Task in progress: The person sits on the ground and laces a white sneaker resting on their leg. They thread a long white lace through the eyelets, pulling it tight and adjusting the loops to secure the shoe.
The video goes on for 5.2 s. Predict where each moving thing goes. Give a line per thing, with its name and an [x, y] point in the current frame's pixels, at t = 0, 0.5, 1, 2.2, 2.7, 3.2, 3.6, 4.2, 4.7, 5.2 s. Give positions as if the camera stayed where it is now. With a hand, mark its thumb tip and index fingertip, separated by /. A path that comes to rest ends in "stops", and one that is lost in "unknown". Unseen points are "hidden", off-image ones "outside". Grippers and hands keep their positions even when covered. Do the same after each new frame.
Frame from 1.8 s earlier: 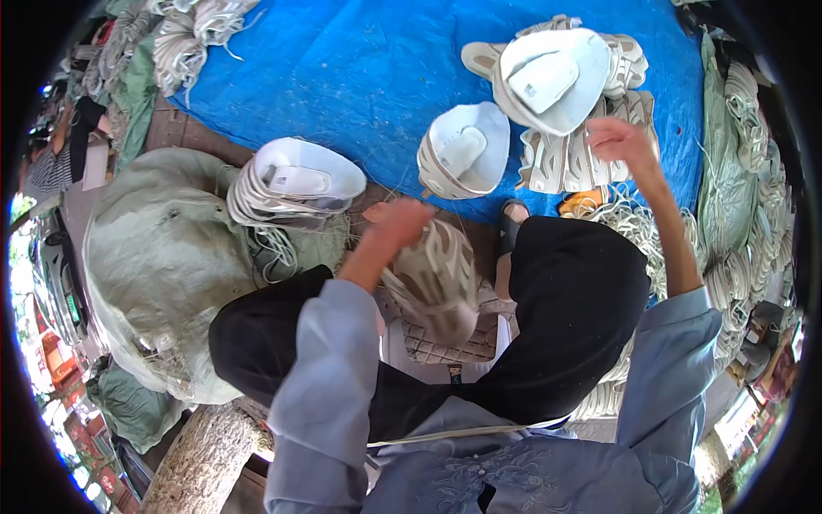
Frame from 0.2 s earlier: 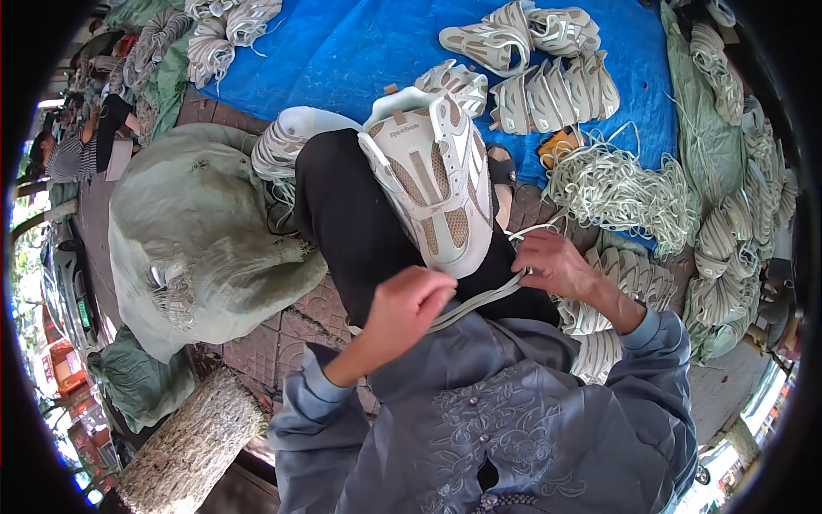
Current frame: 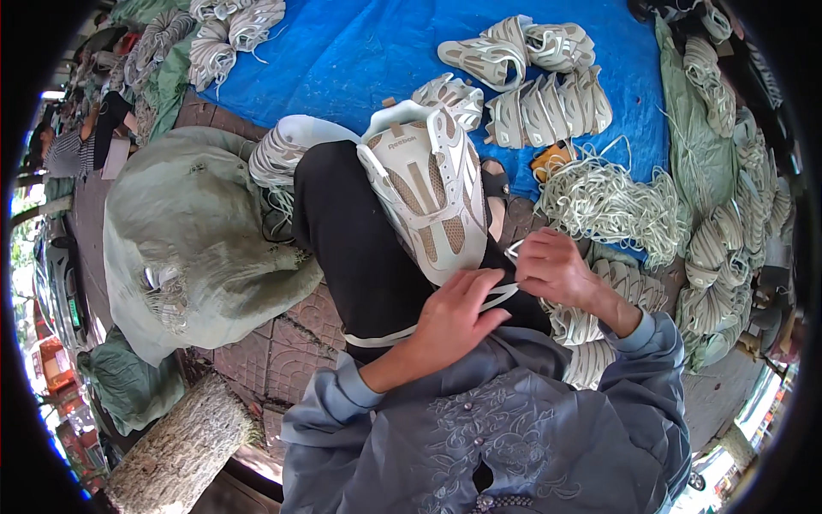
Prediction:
white and beige sneaker upper: [426, 190] [426, 190] [426, 190] [426, 190] [419, 188] [418, 188] [416, 189] [412, 188] [410, 188] [413, 182]
long white shoelace: [501, 290] [460, 236] [465, 213] [460, 259] [440, 215] [437, 218] [436, 219] [429, 222] [424, 223] [441, 207]
left hand: [500, 299]/[502, 274] [372, 285]/[382, 298] [469, 213]/[472, 234] [451, 251]/[460, 275] [438, 242]/[434, 220] [440, 251]/[434, 223] [440, 254]/[437, 227] [440, 260]/[437, 235] [425, 255]/[425, 237] [419, 219]/[415, 216]
right hand: [528, 281]/[533, 278] [665, 171]/[664, 174] [468, 242]/[430, 208] [457, 265]/[446, 245] [462, 209]/[464, 207] [457, 213]/[462, 211] [455, 210]/[464, 213] [445, 211]/[448, 206] [429, 213]/[428, 207] [436, 204]/[432, 196]

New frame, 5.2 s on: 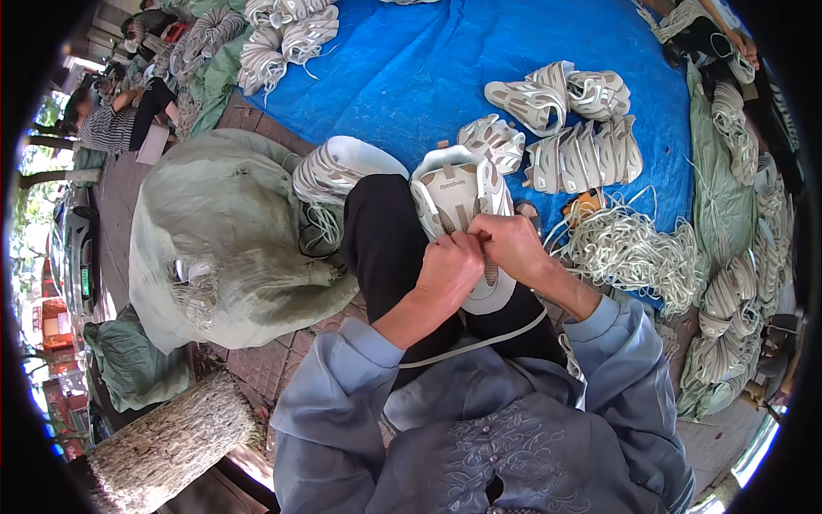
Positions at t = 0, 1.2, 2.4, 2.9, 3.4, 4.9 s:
long white shoelace: [483, 247] [469, 251] [535, 268] [472, 232] [465, 273] [402, 276]
left hand: [462, 255]/[458, 252] [235, 239]/[231, 237] [106, 367]/[106, 359] [102, 417]/[101, 409] [136, 307]/[134, 293] [448, 267]/[450, 263]
right hand: [479, 243]/[477, 235] [557, 228]/[556, 226] unknown

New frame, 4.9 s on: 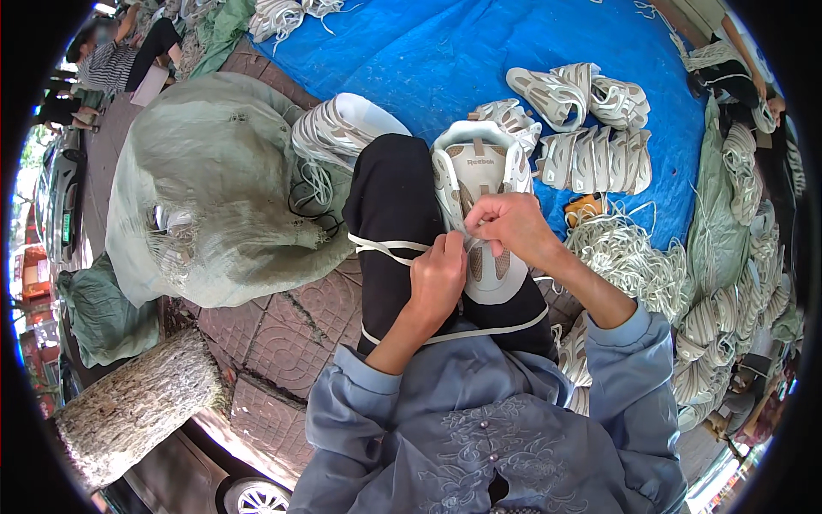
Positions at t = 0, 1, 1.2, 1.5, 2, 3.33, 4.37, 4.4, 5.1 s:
long white shoelace: [405, 248] [454, 235] [453, 235] [452, 235] [471, 227] [496, 237] stops
left hand: [455, 246]/[458, 242] [448, 252]/[440, 240] [447, 244]/[438, 245] [448, 240]/[439, 241] [462, 232]/[448, 232] [497, 223]/[484, 228] [499, 218]/[488, 225] [500, 219]/[489, 226] [502, 227]/[500, 235]
right hand: [476, 231]/[473, 229] [467, 228]/[466, 225] [464, 223]/[460, 219] [463, 220]/[455, 217] [469, 209]/[464, 209] [508, 242]/[510, 237] [513, 238]/[515, 237] [513, 238]/[516, 237] [508, 241]/[511, 210]

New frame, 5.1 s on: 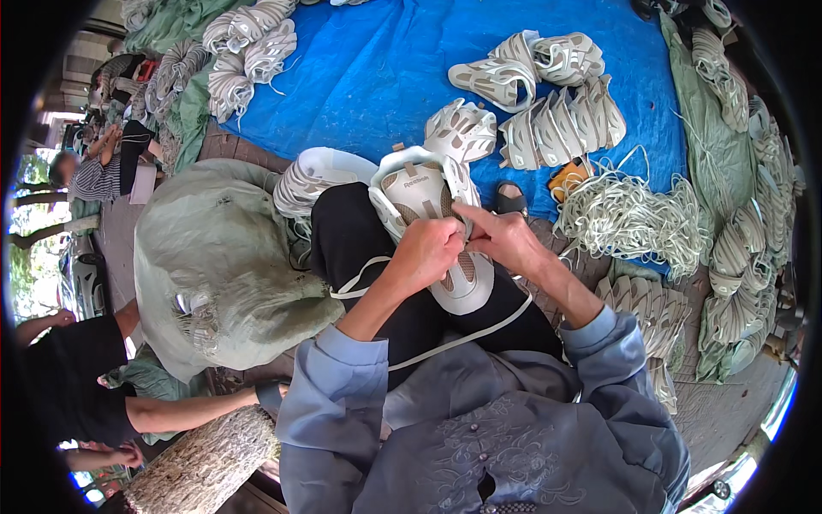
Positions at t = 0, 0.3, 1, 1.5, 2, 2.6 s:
long white shoelace: [462, 244] [460, 241] [450, 247] [448, 251] [454, 250] [412, 209]
left hand: [458, 236]/[461, 244] [454, 233]/[453, 247] [448, 233]/[441, 240] [446, 237]/[437, 242] [453, 237]/[451, 236] [387, 194]/[386, 188]
right hand: [473, 246]/[464, 217] [477, 246]/[475, 227] [476, 239]/[480, 235] [474, 243]/[478, 238] [478, 239]/[482, 237] [419, 263]/[411, 238]

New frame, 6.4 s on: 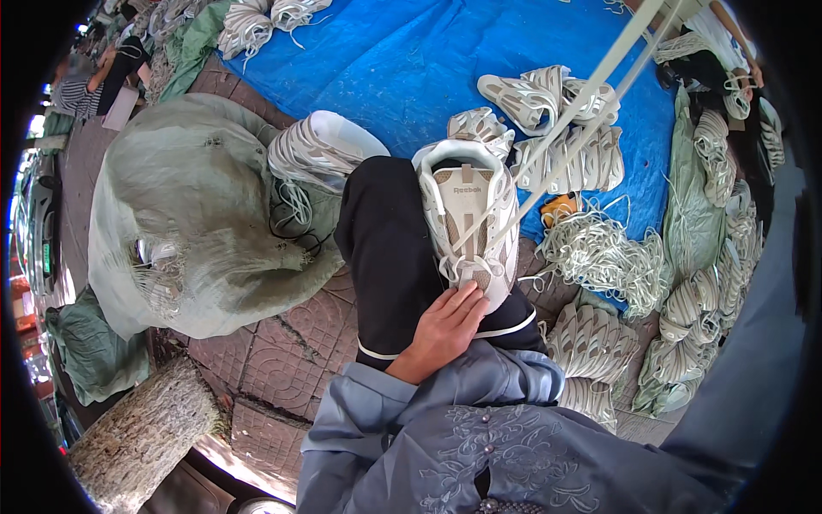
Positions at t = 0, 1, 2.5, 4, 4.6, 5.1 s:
long white shoelace: [514, 206] [515, 140] [485, 222] [472, 246] [497, 207] [483, 231]
left hand: [476, 316]/[485, 299] [499, 224]/[478, 166] [475, 248]/[476, 247] [467, 259]/[466, 254] [489, 219]/[492, 208] [492, 202]/[486, 199]

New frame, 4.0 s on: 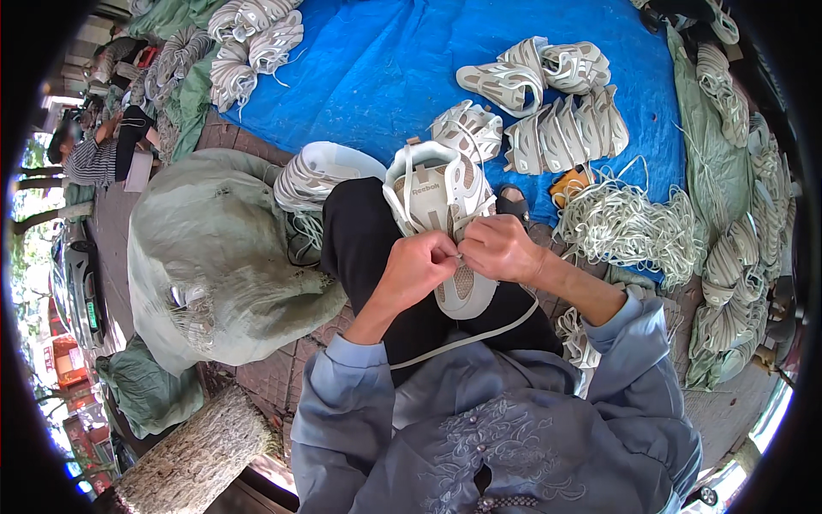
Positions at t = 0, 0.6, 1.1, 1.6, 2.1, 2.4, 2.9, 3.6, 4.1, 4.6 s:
long white shoelace: [455, 247] [474, 202] [463, 230] [426, 213] [349, 198] [322, 222] [466, 130] [364, 144] [415, 145] [395, 187]
left hand: [452, 261]/[450, 256] [469, 216]/[469, 204] [462, 200]/[455, 198] [352, 189]/[367, 172] [146, 163]/[152, 147] [145, 58]/[159, 31] [344, 95]/[327, 108] [320, 19]/[352, 35] [393, 155]/[409, 151] [223, 232]/[227, 226]
right hand: [471, 253]/[478, 252] [477, 243]/[481, 237] [474, 240]/[476, 230] [477, 239]/[473, 222] [424, 183]/[415, 158] [355, 224]/[328, 187] [457, 51]/[452, 59] [378, 152]/[380, 164] [386, 138]/[382, 166] [518, 86]/[486, 96]

